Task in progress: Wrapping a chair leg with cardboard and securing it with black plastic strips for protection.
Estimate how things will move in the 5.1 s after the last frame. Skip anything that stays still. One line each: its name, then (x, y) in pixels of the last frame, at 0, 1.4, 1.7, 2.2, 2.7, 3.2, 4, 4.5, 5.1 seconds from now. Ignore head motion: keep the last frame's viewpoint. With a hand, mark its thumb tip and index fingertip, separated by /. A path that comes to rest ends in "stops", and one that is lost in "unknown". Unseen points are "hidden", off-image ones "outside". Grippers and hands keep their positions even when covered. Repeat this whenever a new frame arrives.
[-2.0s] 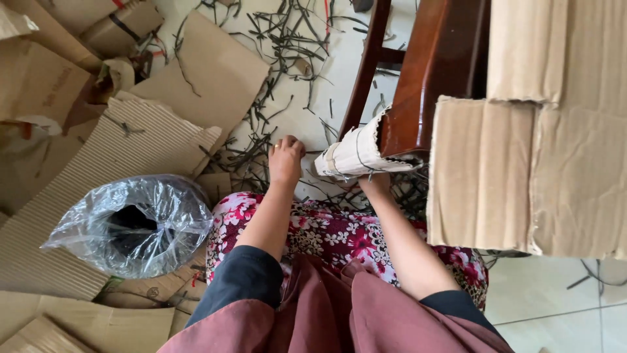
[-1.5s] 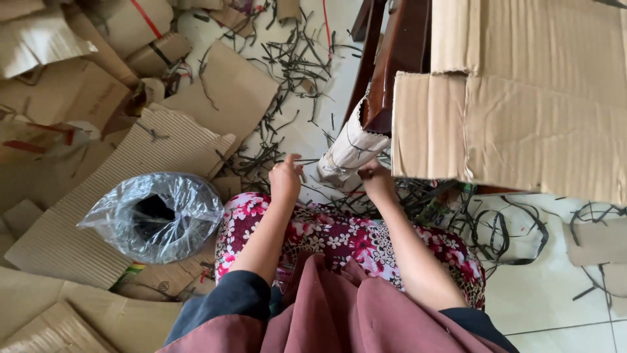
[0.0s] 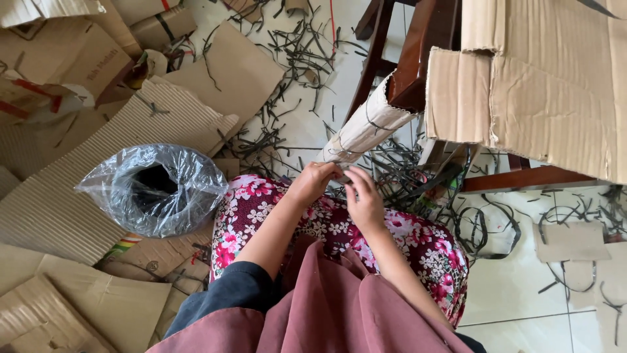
black plastic tie strip: (340, 168) (327, 168) (325, 167) (329, 166) (337, 165) (339, 168) (338, 164) stops
left hand: (338, 173)/(341, 174) (312, 168)/(319, 173) (313, 161)/(322, 163) (307, 151)/(315, 153) (331, 156)/(326, 157) (336, 165)/(331, 165) (336, 166)/(331, 167) (331, 164)/(325, 157) (329, 173)/(329, 152)
right hand: (349, 182)/(348, 169) (334, 175)/(332, 174) (325, 180)/(323, 181) (347, 176)/(343, 177) (343, 180)/(341, 179) (343, 182)/(338, 180) (341, 174)/(337, 167) (339, 171)/(332, 169) (335, 172)/(334, 171)

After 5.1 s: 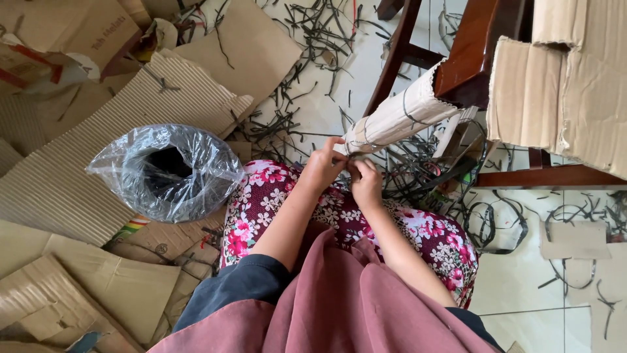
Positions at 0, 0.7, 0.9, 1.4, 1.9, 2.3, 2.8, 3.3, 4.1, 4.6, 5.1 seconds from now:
left hand: (343, 164)/(345, 143) (334, 157)/(332, 144) (333, 150)/(327, 142) (344, 163)/(346, 139) (342, 163)/(343, 139) (339, 164)/(339, 140) (340, 163)/(329, 142) (322, 148)/(314, 145) (341, 186)/(336, 179) (338, 200)/(338, 197) (341, 199)/(341, 194)
right hand: (348, 164)/(346, 163) (354, 166)/(352, 163) (352, 167)/(348, 166) (350, 169)/(346, 174) (353, 162)/(347, 159) (353, 164)/(345, 161) (347, 165)/(344, 162) (349, 165)/(347, 163) (383, 201)/(389, 196) (416, 189)/(420, 182) (407, 191)/(409, 199)

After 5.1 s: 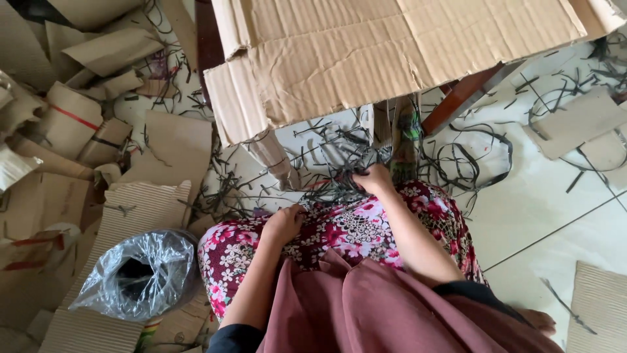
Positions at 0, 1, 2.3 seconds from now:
black plastic tie strip: (287, 179) (281, 183) (269, 195)
black scissors: (355, 176) (346, 214) (306, 228)
left hand: (300, 218)/(301, 213) (293, 176)/(273, 182) (255, 197)/(264, 196)
right hand: (356, 178)/(365, 182) (332, 220)/(332, 224) (309, 243)/(320, 239)

